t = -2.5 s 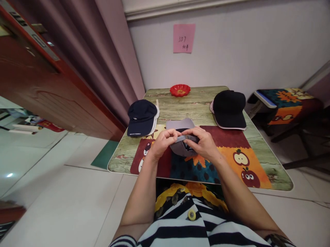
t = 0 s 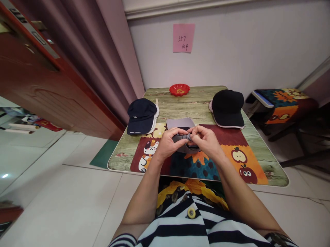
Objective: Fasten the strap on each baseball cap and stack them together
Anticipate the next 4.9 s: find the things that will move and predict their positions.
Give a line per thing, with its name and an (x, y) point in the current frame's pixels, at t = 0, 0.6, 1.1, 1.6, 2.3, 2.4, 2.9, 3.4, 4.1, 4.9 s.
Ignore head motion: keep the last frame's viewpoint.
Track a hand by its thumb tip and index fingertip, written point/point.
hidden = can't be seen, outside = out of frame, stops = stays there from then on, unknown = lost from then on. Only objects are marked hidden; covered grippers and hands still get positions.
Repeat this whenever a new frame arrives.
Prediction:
gray "Always" baseball cap: (183, 137) (182, 135) (182, 134) (182, 137) (182, 138) (182, 138) (183, 138) (183, 137) (184, 139) (193, 134)
left hand: (188, 140)/(188, 135) (189, 144)/(190, 139) (188, 144)/(189, 141) (185, 141)/(186, 136) (183, 140)/(180, 140) (181, 140)/(178, 141) (182, 138)/(178, 140) (184, 141)/(178, 142) (177, 150)/(178, 140) (164, 113)/(175, 115)
right hand: (188, 135)/(193, 138) (188, 142)/(192, 141) (186, 140)/(192, 138) (188, 137)/(185, 139) (182, 143)/(181, 136) (183, 143)/(181, 136) (183, 142)/(182, 136) (184, 144)/(182, 139) (202, 137)/(194, 127) (213, 115)/(204, 116)

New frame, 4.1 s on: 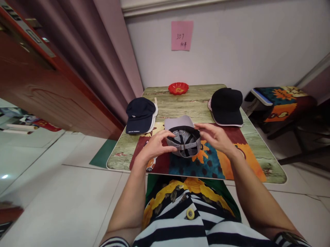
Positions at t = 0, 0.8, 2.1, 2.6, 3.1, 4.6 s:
gray "Always" baseball cap: (183, 138) (192, 133) (226, 101) (229, 99) (224, 102) (222, 105)
left hand: (176, 149)/(176, 138) (163, 112)/(173, 114) (182, 126)/(183, 128) (182, 126)/(183, 128) (183, 126)/(183, 128) (132, 104)/(132, 105)
right hand: (201, 136)/(193, 126) (211, 114)/(202, 114) (238, 106)/(242, 104) (241, 108)/(243, 108) (225, 104)/(246, 95) (215, 108)/(237, 100)

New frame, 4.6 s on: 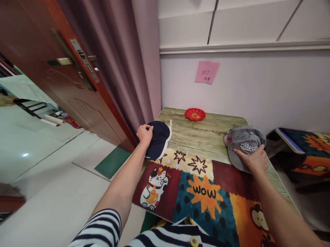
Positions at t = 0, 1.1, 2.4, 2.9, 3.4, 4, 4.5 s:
navy baseball cap: (157, 138) (210, 162) (198, 162) (198, 162) (196, 160) (194, 161) (194, 162)
left hand: (151, 127)/(151, 128) (184, 139)/(191, 145) (200, 155)/(199, 153) (202, 156)/(197, 154) (193, 149)/(190, 150) (193, 150)/(190, 151) (195, 151)/(193, 152)
right hand: (236, 148)/(263, 145) (225, 142)/(213, 143) (200, 155)/(200, 156) (200, 151)/(200, 156) (206, 149)/(202, 149) (199, 155)/(197, 157) (198, 157)/(197, 162)

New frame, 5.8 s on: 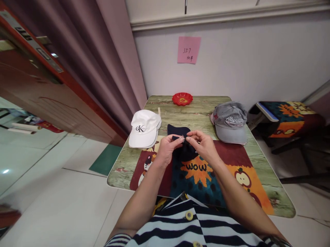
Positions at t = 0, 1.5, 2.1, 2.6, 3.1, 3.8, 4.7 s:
navy baseball cap: (183, 144) (181, 146) (181, 145) (181, 145) (183, 139) (190, 141) (235, 113)
left hand: (185, 138)/(182, 138) (184, 142)/(184, 141) (177, 140)/(177, 139) (165, 147)/(171, 141) (160, 128)/(161, 123) (167, 126)/(171, 126) (182, 145)/(183, 145)
right hand: (187, 138)/(188, 138) (189, 141)/(188, 143) (198, 137)/(193, 141) (204, 150)/(193, 141) (206, 132)/(203, 127) (207, 151)/(203, 142) (251, 121)/(250, 122)

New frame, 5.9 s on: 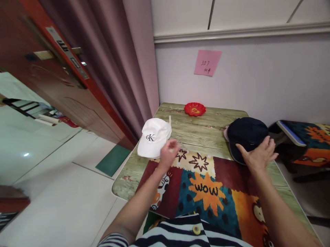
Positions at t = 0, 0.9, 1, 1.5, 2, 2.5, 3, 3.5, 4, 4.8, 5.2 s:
white CK baseball cap: (154, 137) (177, 131) (187, 144) (202, 161) (200, 162) (203, 162) (201, 155) (198, 156) stops
left hand: (179, 146)/(176, 142) (169, 125)/(167, 129) (178, 135)/(175, 138) (183, 138)/(187, 148) (195, 147)/(191, 139) (198, 138)/(201, 134) (194, 141)/(195, 138) (191, 151)/(187, 146) (194, 149)/(190, 147) (196, 148)/(193, 147) (196, 150)/(193, 149)
right hand: (238, 143)/(268, 137) (207, 144)/(201, 141) (210, 138)/(202, 136) (220, 140)/(216, 133) (215, 157)/(213, 154) (215, 141)/(213, 146) (213, 147)/(209, 147) (203, 151)/(199, 152) (203, 152)/(199, 151) (203, 151)/(202, 154) (201, 154)/(200, 156)

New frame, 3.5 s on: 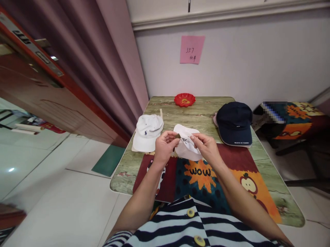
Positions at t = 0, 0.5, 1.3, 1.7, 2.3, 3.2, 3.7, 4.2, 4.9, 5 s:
left hand: (181, 139)/(177, 135) (183, 137)/(180, 136) (185, 135)/(182, 136) (185, 137)/(182, 137) (186, 139)/(183, 139) (184, 138)/(187, 133) (186, 142)/(187, 142) (185, 143)/(186, 142) (178, 138)/(181, 137) (173, 134)/(179, 130)
right hand: (191, 137)/(189, 139) (192, 138)/(189, 139) (192, 138)/(192, 141) (190, 141)/(189, 143) (194, 142)/(194, 145) (194, 145)/(193, 145) (192, 144)/(191, 145) (194, 144)/(193, 144) (215, 146)/(212, 141) (212, 149)/(207, 141)

